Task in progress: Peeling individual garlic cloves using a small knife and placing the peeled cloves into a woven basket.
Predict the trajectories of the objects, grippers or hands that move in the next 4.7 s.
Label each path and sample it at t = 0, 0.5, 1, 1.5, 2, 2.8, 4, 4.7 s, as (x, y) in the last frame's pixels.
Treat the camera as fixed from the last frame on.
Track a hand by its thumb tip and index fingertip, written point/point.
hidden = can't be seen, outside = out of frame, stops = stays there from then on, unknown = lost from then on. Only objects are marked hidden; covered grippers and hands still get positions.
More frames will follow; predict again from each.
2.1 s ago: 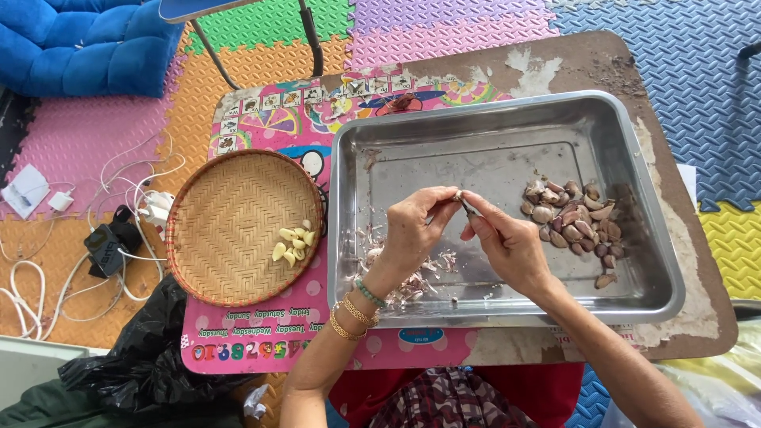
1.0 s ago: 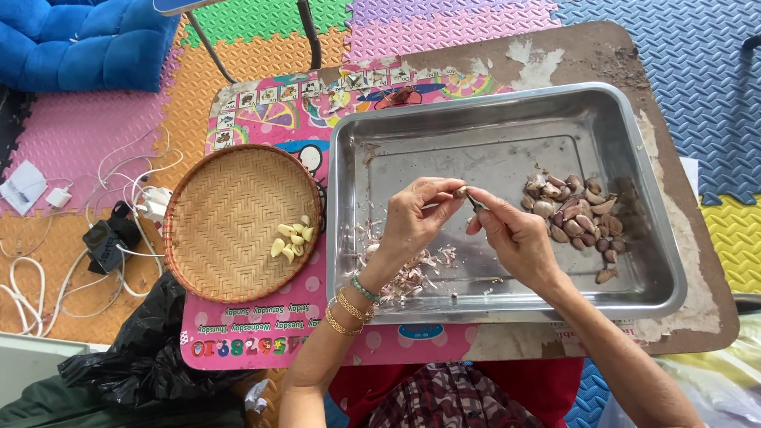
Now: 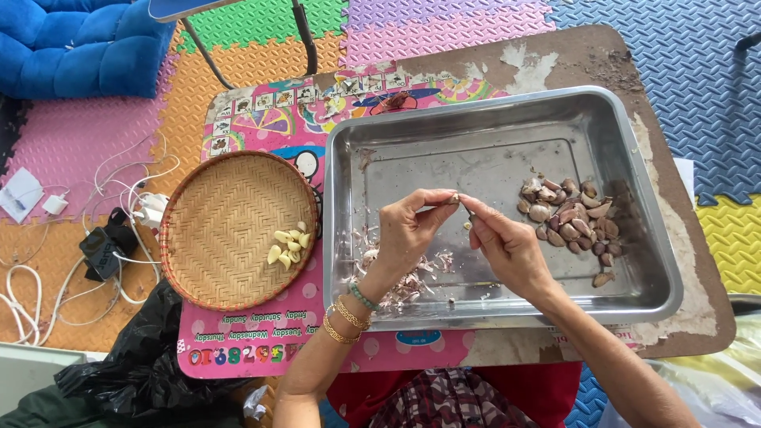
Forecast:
garlic clove: (453, 199) (457, 197) (457, 196) (453, 193) (453, 196) (451, 200) (465, 180) (458, 181)
small black-handled knife: (473, 219) (474, 216) (473, 217) (473, 216) (474, 217) (469, 219) (478, 199) (472, 200)
left hand: (455, 207)/(452, 194) (460, 206)/(456, 195) (460, 207)/(454, 196) (454, 202)/(450, 192) (454, 204)/(450, 191) (456, 207)/(448, 197) (469, 189)/(461, 178) (460, 192)/(453, 179)
right hand: (480, 224)/(464, 199) (481, 222)/(467, 196) (477, 221)/(464, 193) (479, 217)/(463, 192) (479, 224)/(465, 195) (476, 225)/(461, 196) (480, 203)/(472, 177) (475, 204)/(464, 179)

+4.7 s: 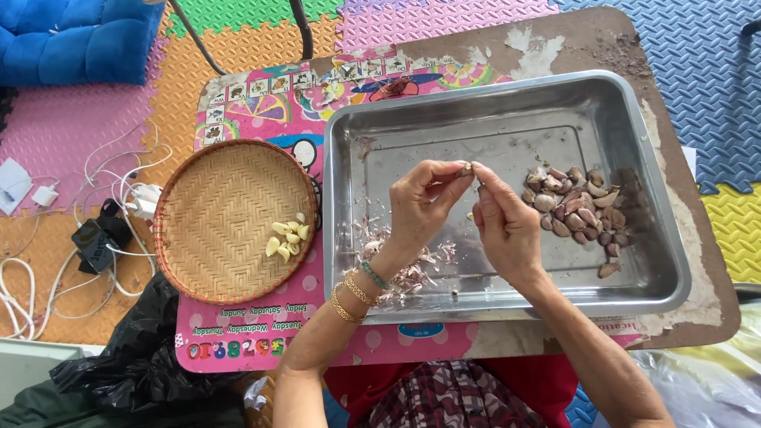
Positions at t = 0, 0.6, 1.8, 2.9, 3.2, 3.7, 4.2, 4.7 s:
small black-handled knife: (482, 189) (478, 190) (499, 192) (483, 191) (482, 192) (481, 194) (492, 191) (480, 197)
right hand: (484, 193)/(473, 167) (482, 190)/(470, 165) (494, 196)/(499, 161) (486, 198)/(476, 168) (487, 199)/(473, 170) (486, 198)/(473, 169) (500, 193)/(487, 168) (485, 203)/(480, 172)

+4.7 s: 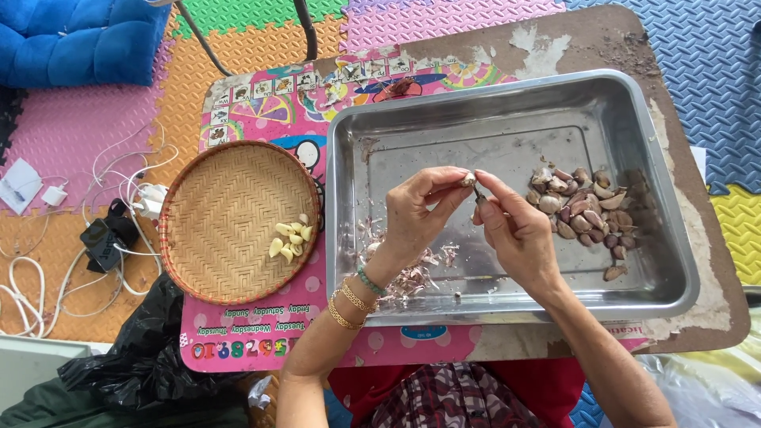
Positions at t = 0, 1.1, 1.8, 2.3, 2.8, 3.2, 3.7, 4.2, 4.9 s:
small black-handled knife: (482, 200) (482, 199) (490, 197) (489, 198) (485, 197) (487, 198) (488, 200) (507, 227) (517, 233)
right hand: (486, 206)/(481, 175) (484, 200)/(475, 178) (493, 203)/(483, 174) (492, 202)/(480, 177) (490, 197)/(478, 176) (490, 205)/(485, 176) (488, 205)/(481, 182) (507, 193)/(485, 174) (510, 197)/(484, 193)

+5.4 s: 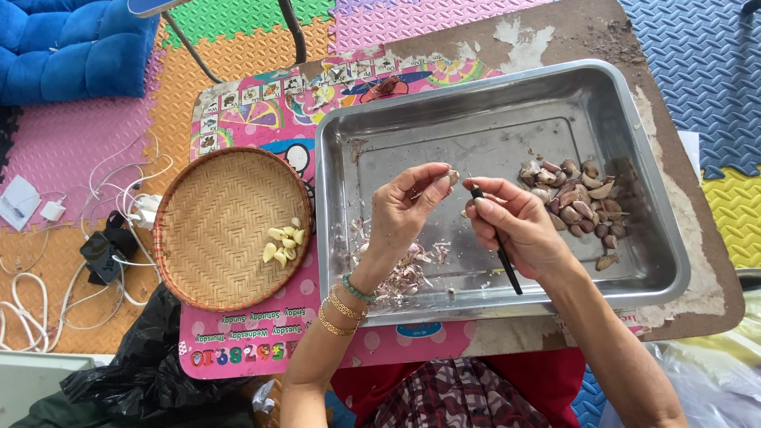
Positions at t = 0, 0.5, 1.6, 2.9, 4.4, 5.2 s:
small black-handled knife: (493, 228) (495, 218) (477, 202) (482, 198) (475, 193) (475, 197)
left hand: (447, 182)/(448, 167) (451, 187)/(449, 167) (455, 185)/(456, 175) (465, 199)/(456, 180) (454, 189)/(454, 177) (453, 193)/(453, 173)
right hand: (482, 202)/(469, 182) (494, 193)/(479, 179) (479, 206)/(466, 182) (480, 198)/(470, 181) (476, 194)/(465, 174) (483, 201)/(465, 181)

